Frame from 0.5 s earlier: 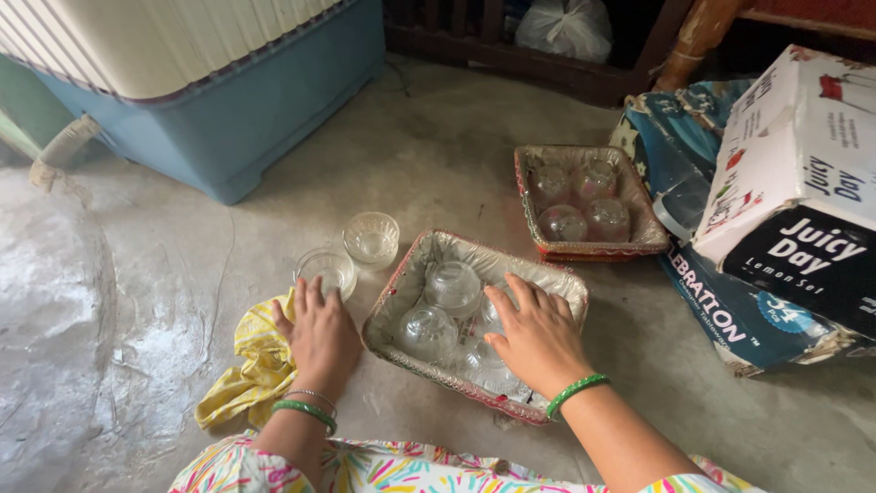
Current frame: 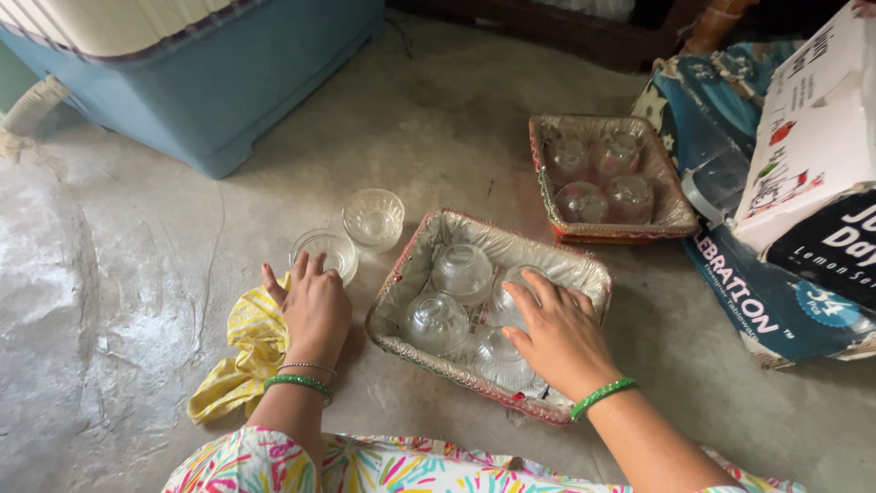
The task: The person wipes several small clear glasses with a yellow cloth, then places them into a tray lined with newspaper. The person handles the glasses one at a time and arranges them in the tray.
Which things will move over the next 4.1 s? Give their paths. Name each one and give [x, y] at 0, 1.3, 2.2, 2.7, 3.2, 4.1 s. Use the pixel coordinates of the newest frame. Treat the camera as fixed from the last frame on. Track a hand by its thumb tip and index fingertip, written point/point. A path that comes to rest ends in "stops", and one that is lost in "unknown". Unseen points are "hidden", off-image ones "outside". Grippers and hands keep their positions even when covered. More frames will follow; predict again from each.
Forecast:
small clear glass bowl: [324, 257] [499, 349] [506, 357] [506, 357] hidden hidden
small clear glass bowl: hidden [332, 262] [344, 246] [453, 268] [505, 337] [503, 352]
left hand: [330, 284]/[335, 281] [420, 273]/[427, 267] [345, 261]/[345, 258] [422, 264]/[430, 261] [447, 287]/[454, 281] [370, 269]/[361, 257]
right hand: [508, 333]/[511, 285] [517, 389]/[484, 322] [497, 356]/[489, 305] [500, 332]/[500, 259] [519, 379]/[490, 299] [502, 383]/[478, 313]

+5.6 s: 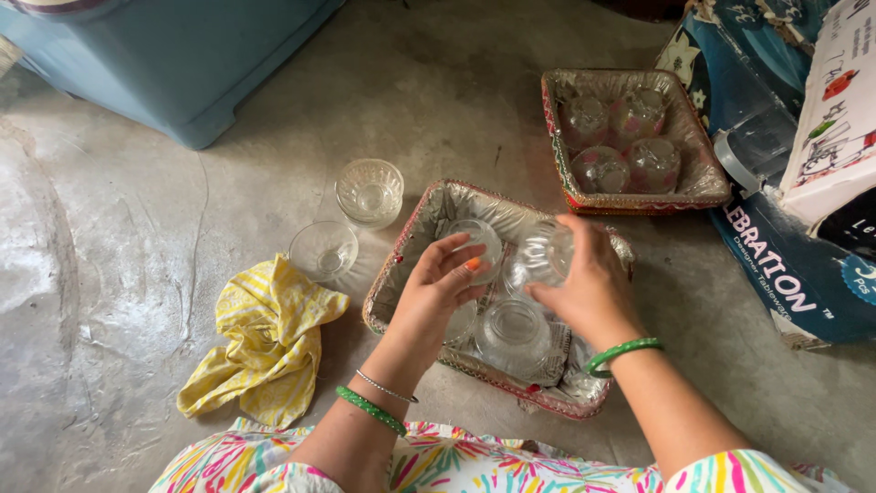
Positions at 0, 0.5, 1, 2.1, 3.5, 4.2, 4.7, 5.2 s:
plain clear glass bowl: [324, 252] [324, 252] [323, 244] [457, 257] [512, 331] [523, 322] [502, 327] [499, 330]
left hand: [470, 264]/[470, 237] [465, 261]/[467, 242] [372, 252]/[362, 240] [430, 250]/[433, 249] [496, 312]/[501, 309] [513, 367]/[506, 298] [461, 288]/[468, 259] [384, 257]/[384, 219]
right hand: [530, 288]/[563, 214] [524, 296]/[542, 230] [502, 270]/[524, 211] [463, 301]/[470, 215] [516, 369]/[523, 289] [534, 366]/[527, 288] [501, 362]/[495, 298] [495, 364]/[495, 299]

